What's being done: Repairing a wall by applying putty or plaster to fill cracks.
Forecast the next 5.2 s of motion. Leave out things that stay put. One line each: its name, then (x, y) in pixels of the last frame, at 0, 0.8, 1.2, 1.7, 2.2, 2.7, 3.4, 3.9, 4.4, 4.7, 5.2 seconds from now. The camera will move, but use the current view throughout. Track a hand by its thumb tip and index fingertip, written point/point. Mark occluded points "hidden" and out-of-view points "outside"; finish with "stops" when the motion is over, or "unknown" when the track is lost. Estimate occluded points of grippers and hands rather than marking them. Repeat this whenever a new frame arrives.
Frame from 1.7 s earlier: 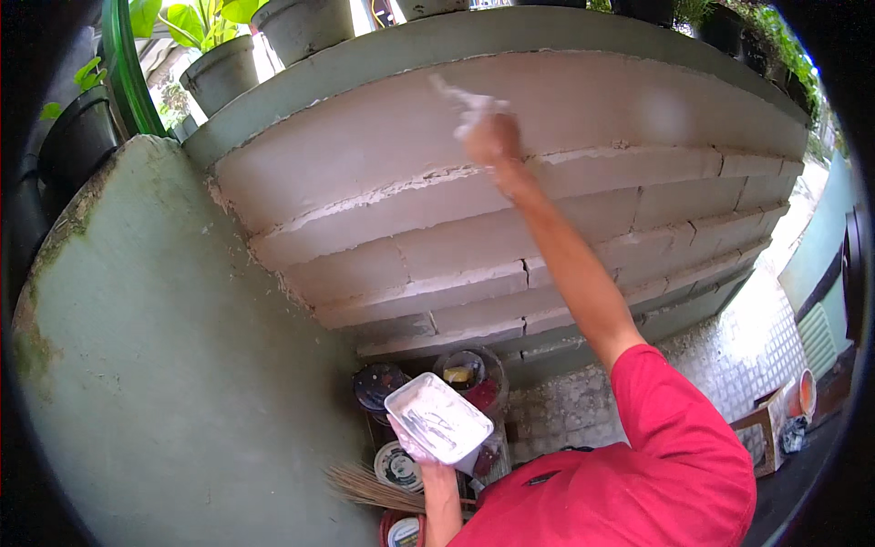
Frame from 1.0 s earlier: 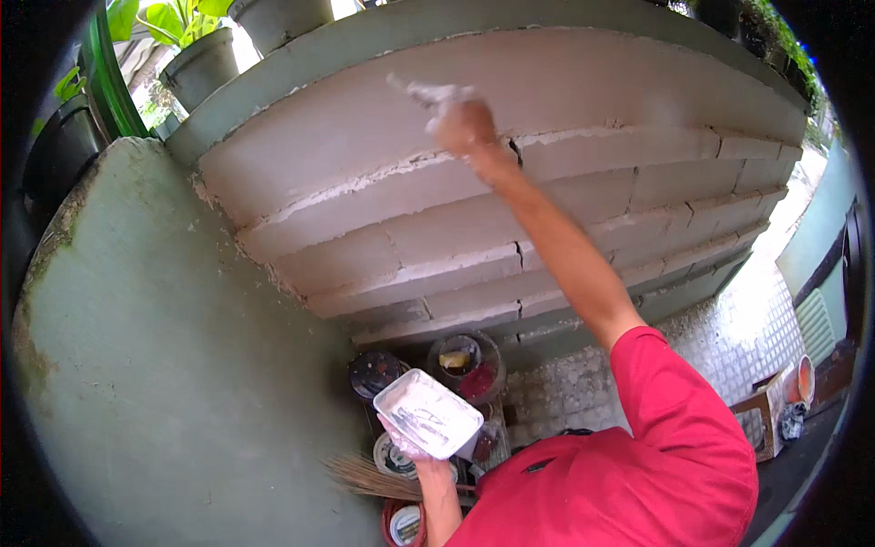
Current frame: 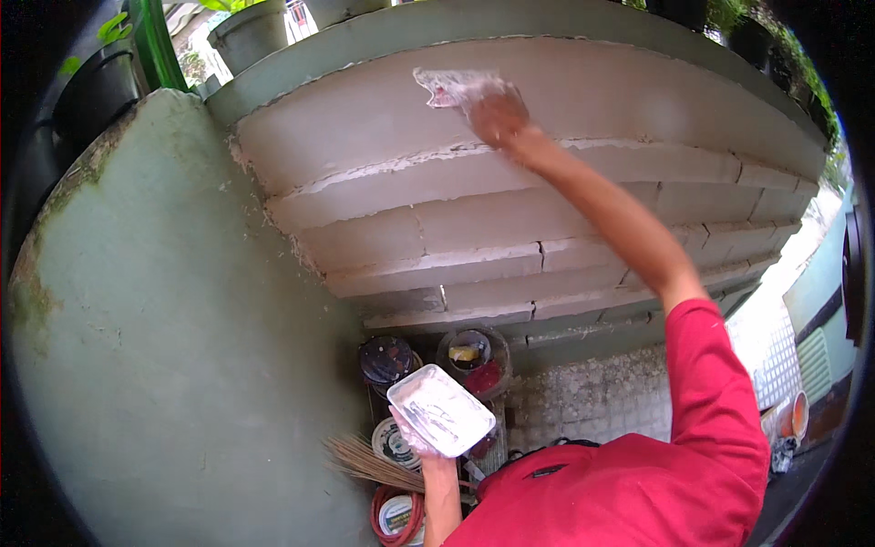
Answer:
white plastic putty tub: (433, 407) (430, 412) (426, 420) (421, 430) (413, 423) (415, 425) (421, 421) (439, 405) (449, 401) (438, 405) (435, 417)
red putty scraper: (448, 85) (409, 74) (394, 84) (453, 89) (466, 80) (363, 108) (391, 89) (542, 152) (483, 136) (482, 124) (502, 113)
right hand: (464, 104)/(461, 95) (405, 89)/(401, 77) (390, 114)/(387, 104) (462, 116)/(452, 102) (469, 105)/(466, 79) (376, 125)/(364, 105) (399, 108)/(398, 95) (570, 152)/(559, 149) (500, 117)/(487, 121) (493, 106)/(486, 109) (516, 101)/(501, 109)

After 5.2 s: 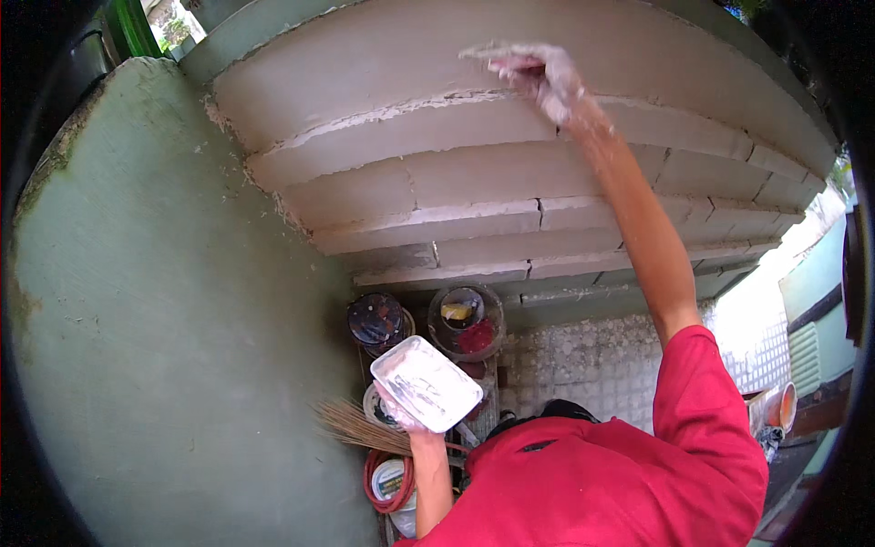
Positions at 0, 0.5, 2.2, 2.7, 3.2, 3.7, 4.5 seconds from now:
white plastic putty tub: (427, 383) (423, 372) (425, 383) (424, 372) (423, 360) (418, 370) (411, 371)
red putty scraper: (503, 59) (469, 71) (532, 62) (553, 58) (485, 52) (375, 74) (382, 93)
right hand: (519, 48)/(502, 55) (476, 62)/(466, 60) (531, 73)/(533, 75) (547, 77)/(555, 73) (484, 75)/(489, 60) (387, 89)/(388, 75) (395, 106)/(386, 96)

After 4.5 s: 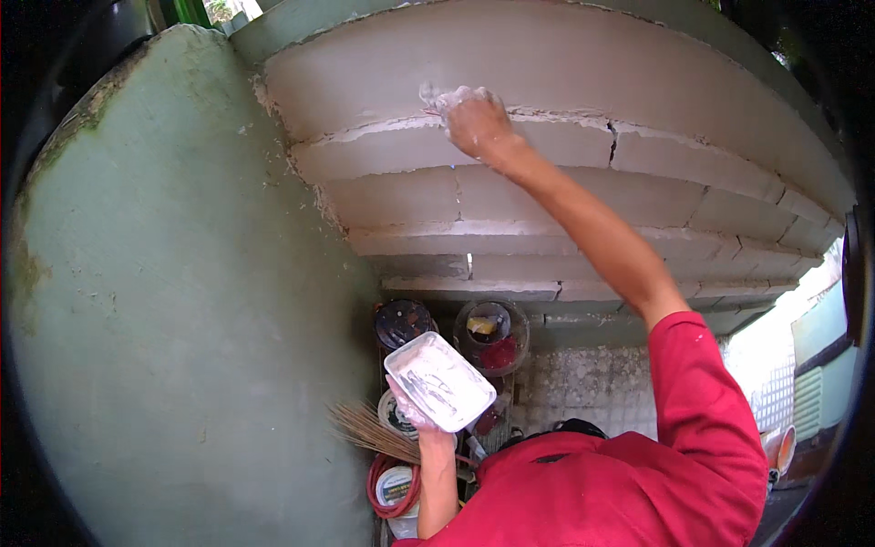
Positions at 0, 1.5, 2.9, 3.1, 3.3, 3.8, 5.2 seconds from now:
white plastic putty tub: (439, 382) (437, 393) (417, 408) (418, 407) (418, 403) (413, 402) (573, 390)
red putty scraper: (443, 98) (426, 62) (482, 62) (381, 78) (466, 42) (350, 52) (607, 364)
left hand: (390, 381)/(417, 352) (388, 390)/(415, 363) (371, 411)/(387, 382) (368, 409)/(387, 379) (366, 413)/(386, 377) (362, 409)/(384, 374) (539, 364)/(570, 343)
right hand: (455, 114)/(447, 102) (415, 103)/(407, 102) (473, 80)/(477, 54) (391, 97)/(389, 57) (467, 66)/(465, 49) (349, 74)/(352, 58) (612, 362)/(608, 356)

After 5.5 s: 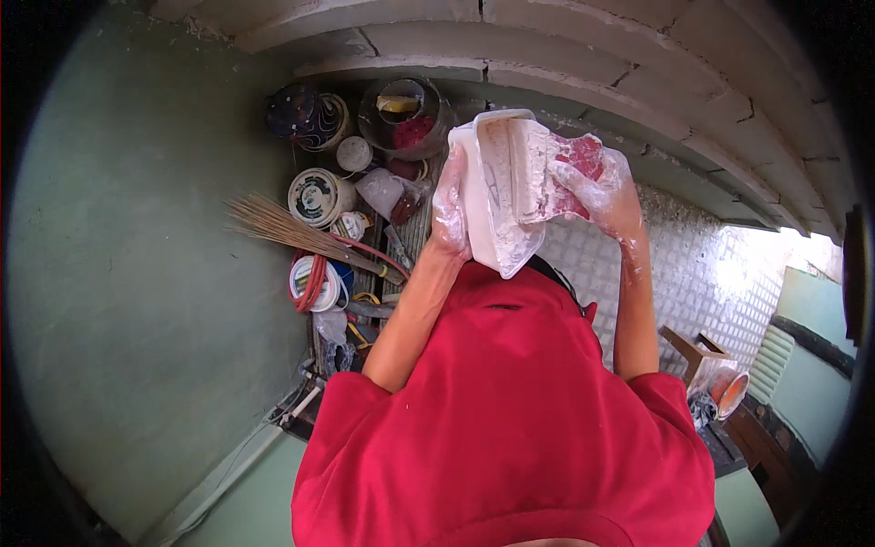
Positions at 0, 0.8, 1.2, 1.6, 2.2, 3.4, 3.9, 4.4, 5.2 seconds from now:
white plastic putty tub: (495, 191) (490, 174) (460, 142) (461, 133) (438, 120) (372, 144) (339, 178) (340, 180) (334, 187)
red putty scraper: (554, 171) (542, 160) (542, 145) (523, 144) (506, 128) hidden hidden hidden hidden
left hand: (446, 145)/(502, 130) (426, 117)/(497, 103) (381, 97)/(449, 72) (400, 82)/(460, 65) (375, 80)/(434, 58) (311, 143)/(354, 101) (290, 190)/(308, 151) (288, 192)/(310, 154) (285, 203)/(304, 165)
right hand: (561, 170)/(561, 165) (553, 159)/(548, 157) (549, 145)/(546, 144) (533, 149)/(528, 141) (518, 126)/(512, 114) unknown

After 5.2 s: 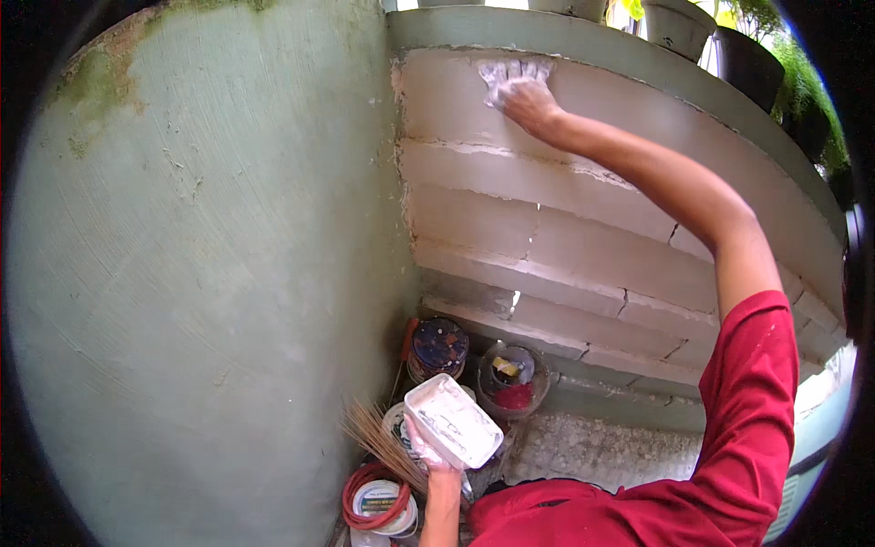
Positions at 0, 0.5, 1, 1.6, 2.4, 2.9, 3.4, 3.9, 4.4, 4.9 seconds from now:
red putty scraper: (514, 74) (509, 69) (470, 72) (448, 90) (486, 100) (527, 73) (426, 78) (459, 126) (462, 113) (478, 122)
right hand: (510, 103)/(507, 99) (502, 88)/(495, 81) (454, 95)/(454, 90) (435, 114)/(440, 114) (494, 125)/(479, 107) (517, 92)/(523, 89) (417, 90)/(419, 84) (451, 156)/(453, 156) (446, 135)/(443, 135) (476, 147)/(472, 142)

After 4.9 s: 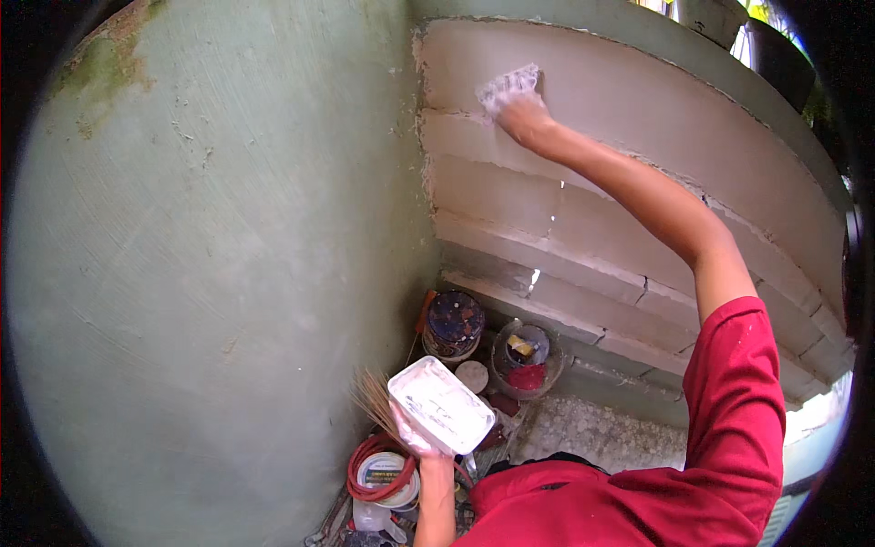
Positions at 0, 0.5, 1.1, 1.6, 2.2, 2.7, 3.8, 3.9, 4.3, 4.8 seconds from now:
red putty scraper: (507, 88) (524, 70) (491, 83) (516, 88) (489, 66) (544, 89) (485, 81) (509, 86) (441, 74) (553, 103)
right hand: (504, 114)/(500, 108) (530, 68)/(533, 62) (515, 78)/(507, 86) (544, 82)/(533, 87) (506, 86)/(504, 78) (556, 115)/(554, 105) (489, 111)/(490, 106) (506, 114)/(510, 111) (448, 96)/(454, 93) (556, 130)/(547, 119)

